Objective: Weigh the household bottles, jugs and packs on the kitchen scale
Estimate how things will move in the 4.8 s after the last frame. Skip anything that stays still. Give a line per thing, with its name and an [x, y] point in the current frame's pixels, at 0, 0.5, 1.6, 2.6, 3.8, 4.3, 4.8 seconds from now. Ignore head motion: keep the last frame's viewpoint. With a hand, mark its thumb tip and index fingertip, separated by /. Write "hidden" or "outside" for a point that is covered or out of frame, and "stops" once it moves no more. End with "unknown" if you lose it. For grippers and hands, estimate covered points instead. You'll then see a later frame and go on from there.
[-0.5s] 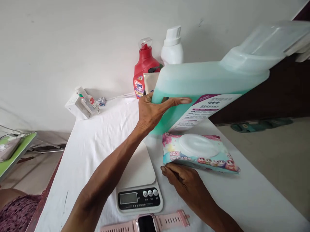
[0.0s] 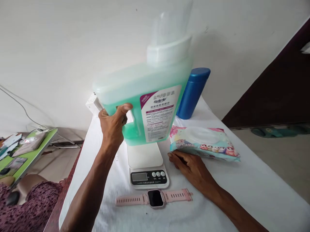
large translucent jug of green detergent: [145, 100] [131, 131] [139, 124] [135, 125] [96, 115] [98, 105] [98, 103]
left hand: [128, 97]/[116, 119] [117, 131]/[106, 148] [113, 139]/[112, 150] [118, 148]/[122, 149] [88, 114]/[86, 129] [89, 103]/[90, 113] [91, 103]/[85, 106]

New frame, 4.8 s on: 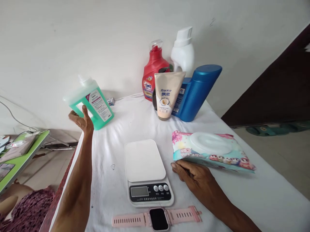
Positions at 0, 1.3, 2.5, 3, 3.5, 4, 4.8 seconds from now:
large translucent jug of green detergent: [91, 104] [84, 111] stops
beige Rejoice conditioner tube: [167, 94] [143, 101] [137, 145] [139, 144] [139, 144] [139, 144] [105, 125]
left hand: [82, 105]/[75, 107] [156, 99]/[137, 84] [161, 163]/[129, 125] [102, 142]/[109, 130] [102, 152]/[111, 154] [106, 165]/[110, 148] [131, 139]/[112, 138]

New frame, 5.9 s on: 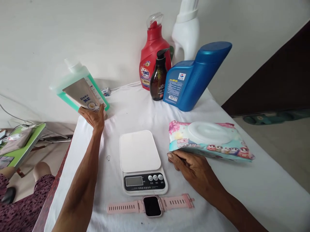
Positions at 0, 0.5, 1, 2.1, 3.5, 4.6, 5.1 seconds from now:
colorful pack of wet wipes: [209, 140] [209, 140] [214, 138] [138, 151] [140, 151] [141, 150] [95, 144]
left hand: [103, 106]/[87, 105] [105, 109]/[75, 102] [198, 154]/[195, 120] [130, 169]/[119, 151] [111, 145]/[115, 144] [138, 168]/[124, 145] [90, 155]/[80, 150]
right hand: [170, 153]/[181, 168] [169, 155]/[183, 169] [169, 156]/[171, 166] [167, 160]/[177, 172] [167, 159]/[174, 169] [165, 159]/[174, 170] [163, 160]/[177, 175]

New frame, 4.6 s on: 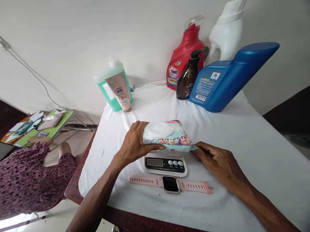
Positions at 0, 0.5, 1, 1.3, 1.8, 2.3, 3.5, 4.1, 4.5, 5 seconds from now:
colorful pack of wet wipes: [166, 136] [126, 124] [111, 117] stops
blue plastic motor oil bottle: [225, 79] [225, 79] [225, 79] [225, 79] [228, 78] [226, 81] [160, 118] [162, 116] stops
left hand: [164, 147]/[152, 128] [123, 131]/[113, 127] [111, 119]/[102, 118] [117, 116]/[94, 110] [230, 72]/[213, 65] [229, 87]/[218, 66] [167, 126]/[150, 115] [124, 121]/[131, 130] [129, 124]/[132, 137] [135, 128]/[133, 139]
right hand: [190, 146]/[197, 158] [189, 145]/[201, 161] [188, 144]/[200, 160] [190, 144]/[203, 159] [196, 143]/[211, 158] [197, 143]/[212, 158] [192, 146]/[204, 160] [189, 145]/[201, 160] stops

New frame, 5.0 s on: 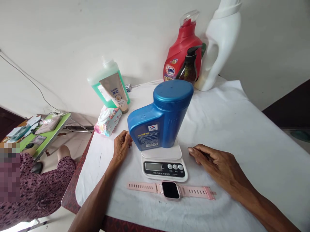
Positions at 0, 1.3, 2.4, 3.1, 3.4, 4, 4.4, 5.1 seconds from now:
blue plastic motor oil bottle: [159, 118] [157, 117] [124, 97] [124, 100] stops
dark brown pump bottle: [188, 68] [188, 68] [188, 68] [188, 68] [188, 68] hidden hidden [150, 128]
left hand: [131, 131]/[130, 143] [158, 142]/[150, 130] [130, 109]/[117, 106] [139, 121]/[140, 124] [140, 122]/[141, 126] [140, 125]/[141, 127] [139, 127]/[140, 129] [140, 128]/[141, 129]
right hand: [189, 148]/[200, 163] [190, 148]/[201, 163] [193, 146]/[207, 161] [201, 118]/[206, 125] [180, 92]/[203, 78] unknown

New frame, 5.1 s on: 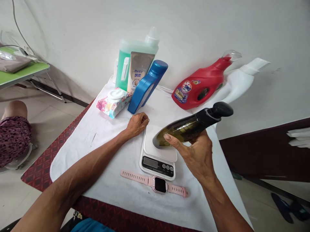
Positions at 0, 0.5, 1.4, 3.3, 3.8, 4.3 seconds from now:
dark brown pump bottle: [188, 128] [187, 129] [182, 129] hidden hidden [162, 69]
right hand: [164, 134]/[179, 127] [214, 135]/[196, 133] [201, 139]/[186, 142] unknown

